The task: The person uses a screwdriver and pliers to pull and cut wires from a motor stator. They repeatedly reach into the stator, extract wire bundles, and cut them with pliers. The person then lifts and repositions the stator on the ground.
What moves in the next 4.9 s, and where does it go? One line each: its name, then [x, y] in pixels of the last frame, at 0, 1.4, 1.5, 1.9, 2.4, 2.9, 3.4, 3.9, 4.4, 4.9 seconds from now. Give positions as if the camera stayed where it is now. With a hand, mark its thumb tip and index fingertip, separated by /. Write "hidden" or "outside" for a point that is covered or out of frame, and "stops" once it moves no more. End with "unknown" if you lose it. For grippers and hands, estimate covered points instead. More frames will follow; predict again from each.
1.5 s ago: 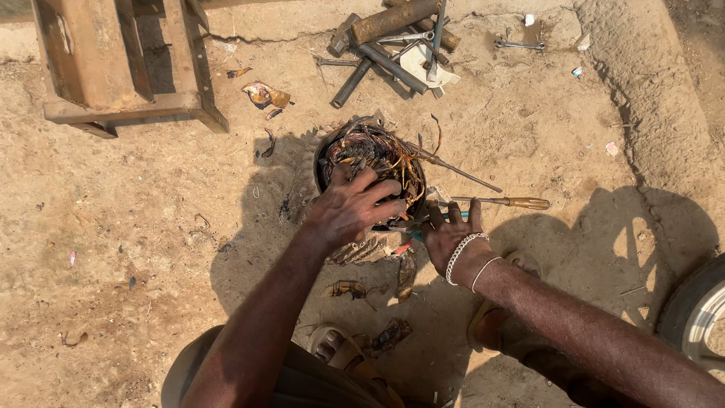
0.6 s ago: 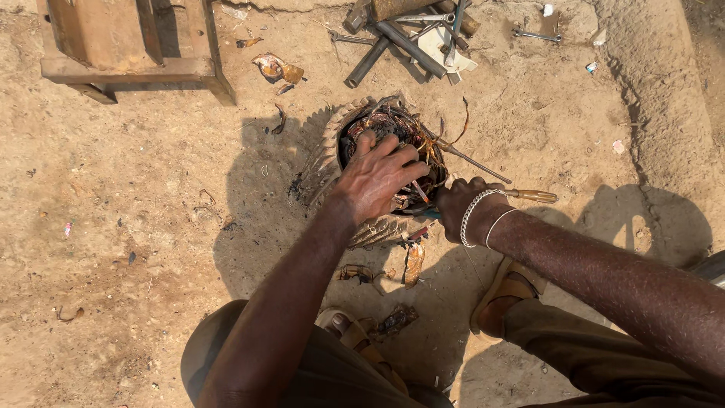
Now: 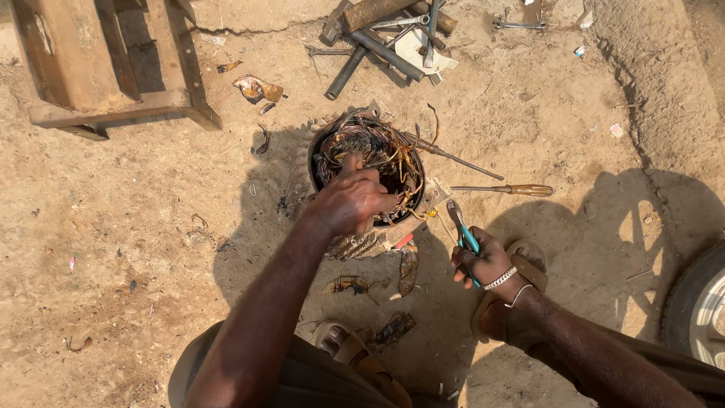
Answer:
teal-handled cutting pliers: [464, 236] [407, 216] [409, 218] [447, 219] [458, 210] [449, 205] [446, 199] [434, 207] [450, 206] [457, 189]
motor stator with copper windings: [367, 181] [361, 175] [358, 176] [345, 184] [363, 182] [377, 173] [383, 167] [378, 174] [371, 178] [370, 164]
left hand: [371, 205]/[388, 208] [351, 197]/[377, 179] [349, 200]/[378, 177] [316, 190]/[321, 158] [394, 190]/[407, 163] [391, 192]/[399, 182] [393, 201]/[398, 191] [417, 205]/[398, 190] [405, 184]/[407, 175] [402, 165]/[406, 157]
right hand: [459, 251]/[462, 249] [418, 211]/[409, 186] [421, 215]/[420, 190] [435, 236]/[439, 233] [476, 244]/[459, 204] [472, 245]/[455, 197] [461, 222]/[449, 195] [453, 216]/[445, 192] [464, 228]/[447, 215] [476, 219]/[458, 180]

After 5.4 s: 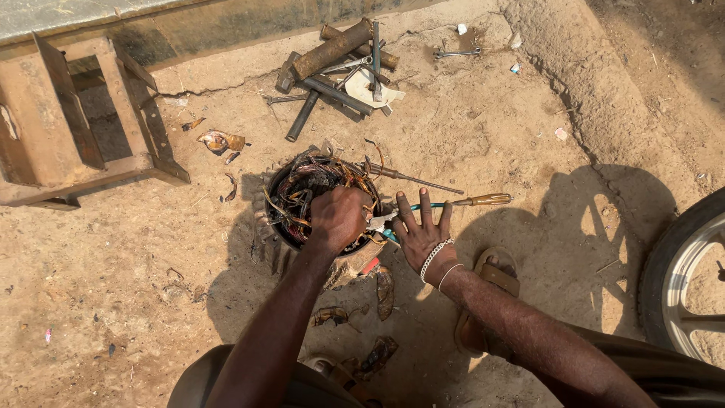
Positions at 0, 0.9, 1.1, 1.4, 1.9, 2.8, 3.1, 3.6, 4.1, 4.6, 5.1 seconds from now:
teal-handled cutting pliers: [392, 221] [389, 227] [426, 206] [418, 201] [412, 206] [411, 201] [390, 217] [384, 216] [424, 240] [393, 270] [369, 278]
motor stator with copper windings: [322, 214] [304, 236] [303, 241] [303, 242] [303, 242] [311, 239] [311, 240] [319, 244] [326, 247] [334, 244] [323, 248]
left hand: [361, 204]/[368, 196] [332, 230]/[332, 208] [340, 239]/[343, 207] [387, 228]/[386, 234] [381, 211]/[382, 226] [359, 228]/[355, 208] [344, 235]/[339, 219] [345, 211]/[342, 219] [356, 268]/[365, 226] [323, 283]/[348, 219] [317, 249]/[347, 237]
right hand: [410, 239]/[395, 218] [399, 251]/[382, 235] [410, 238]/[409, 201] [409, 235]/[415, 221] [399, 255]/[402, 243] [404, 244]/[393, 216] [415, 230]/[400, 207] [399, 229]/[397, 206] [412, 248]/[417, 250] [415, 289]/[386, 265] [386, 301]/[373, 268]

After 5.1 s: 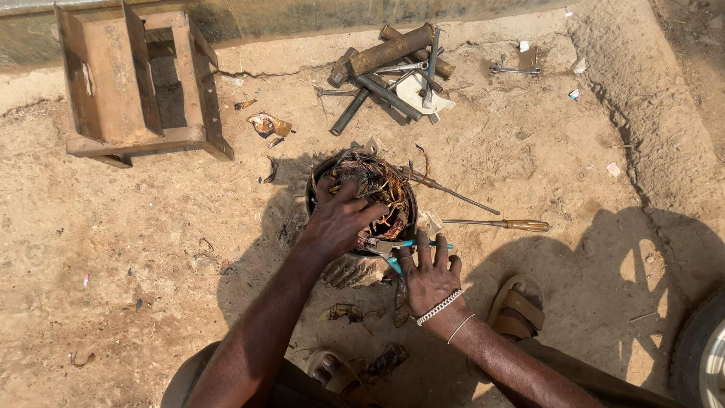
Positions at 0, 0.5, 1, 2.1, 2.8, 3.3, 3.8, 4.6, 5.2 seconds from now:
teal-handled cutting pliers: [400, 252] [397, 243] [456, 214] [391, 137] [402, 148] [362, 140] [332, 143] [349, 141] [320, 157]
motor stator with copper windings: [360, 212] [357, 206] [357, 198] [325, 156] [323, 161] [299, 185] [278, 192] [284, 200] [268, 215]
left hand: [353, 214]/[385, 207] [351, 207]/[382, 206] [366, 222]/[380, 189] [371, 109]/[373, 93] [324, 76]/[334, 70] [305, 156]/[299, 158] [291, 144]/[304, 135] [275, 149]/[281, 153] [275, 162]/[268, 159]
right hand: [413, 276]/[405, 242] [413, 267]/[409, 239] [456, 232]/[455, 231] [395, 155]/[394, 133] [406, 165]/[407, 162] [387, 159]/[365, 139] [347, 156]/[339, 144] [343, 136]/[343, 151] [347, 167]/[322, 154]

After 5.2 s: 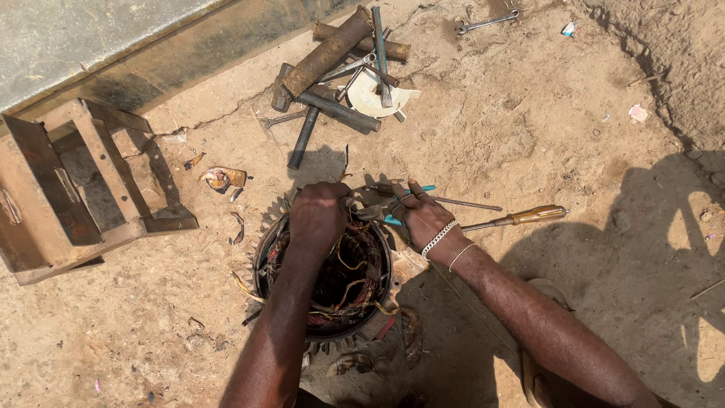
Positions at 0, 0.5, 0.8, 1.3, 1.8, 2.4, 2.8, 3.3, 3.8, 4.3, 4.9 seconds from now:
teal-handled cutting pliers: [389, 209] [384, 217] [393, 218] [424, 205] [416, 220] [435, 223] [443, 225] [448, 230] [512, 239] [468, 225] [448, 211]
motor stator with copper windings: [324, 273] [328, 275] [332, 273] [339, 269] [341, 273] [357, 268] [363, 263] [372, 266] [374, 260] [386, 255] [393, 264]
left hand: [336, 206]/[328, 201] [346, 212]/[360, 196] [352, 188]/[356, 186] [337, 202]/[338, 194] [375, 201]/[366, 203] [388, 207]/[378, 196] [400, 203]/[394, 203] [399, 218]/[393, 208] [423, 223]/[425, 212] [406, 162]/[402, 176] [424, 178]/[421, 190]
right hand: [420, 225]/[391, 204] [396, 220]/[392, 204] [409, 215]/[411, 203] [441, 231]/[416, 212] [436, 240]/[415, 222] [453, 242]/[434, 221] [460, 244]/[451, 226] [469, 235]/[455, 209] [498, 251]/[497, 246] [468, 255]/[473, 224] [471, 243]/[442, 209]

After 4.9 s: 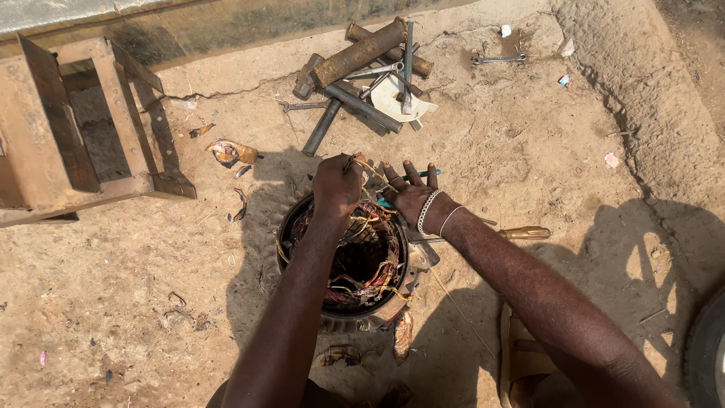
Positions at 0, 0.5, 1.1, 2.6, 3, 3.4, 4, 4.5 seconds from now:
teal-handled cutting pliers: [387, 194] [396, 200] [417, 201] [417, 206] [443, 232] [393, 248] [402, 238] [391, 247]
motor stator with copper windings: [343, 255] [346, 256] [345, 254] [348, 247] [344, 239] [329, 232] [333, 233] [338, 239]
left hand: [358, 164]/[358, 177] [350, 158]/[352, 169] [363, 219]/[330, 203] [358, 216]/[348, 211] [383, 237]/[378, 200] [306, 194]/[317, 169] [293, 224]/[321, 219] [327, 245]/[326, 246]
right hand: [415, 220]/[382, 193] [410, 200]/[416, 190] [440, 213]/[420, 189] [424, 212]/[436, 199] [435, 247]/[430, 248] [411, 274]/[396, 244] [429, 272]/[404, 231] [406, 279]/[397, 239]

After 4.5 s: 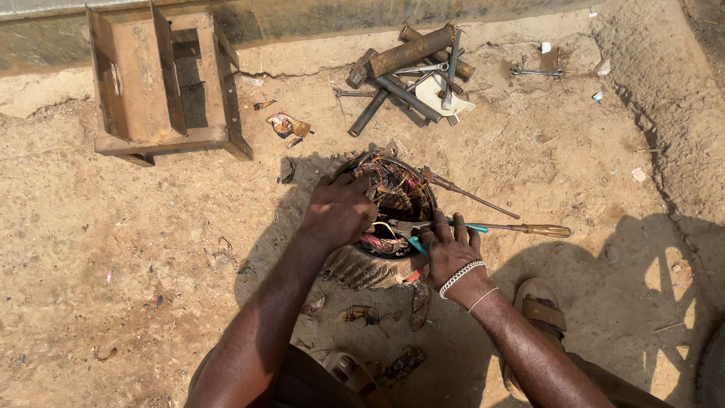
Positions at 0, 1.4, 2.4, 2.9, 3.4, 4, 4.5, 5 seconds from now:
teal-handled cutting pliers: [420, 232] [401, 247] [394, 240] [388, 239] [396, 235] [510, 194] [503, 204] [473, 212]
motor stator with copper windings: [377, 216] [376, 225] [374, 224] [372, 220] [363, 222] [386, 216] stops
left hand: [367, 221]/[366, 221] [335, 215]/[351, 203] [344, 223]/[356, 204] [343, 216]/[352, 202] [347, 222]/[351, 199] [457, 229]/[459, 228] [471, 237]/[458, 254] [454, 231]/[445, 240]
right hand: [432, 262]/[426, 226] [426, 259]/[426, 242] [400, 266]/[394, 233] [406, 255]/[396, 232] [408, 253]/[408, 234] [522, 193]/[501, 214] [518, 219]/[491, 253] [475, 233]/[449, 249]

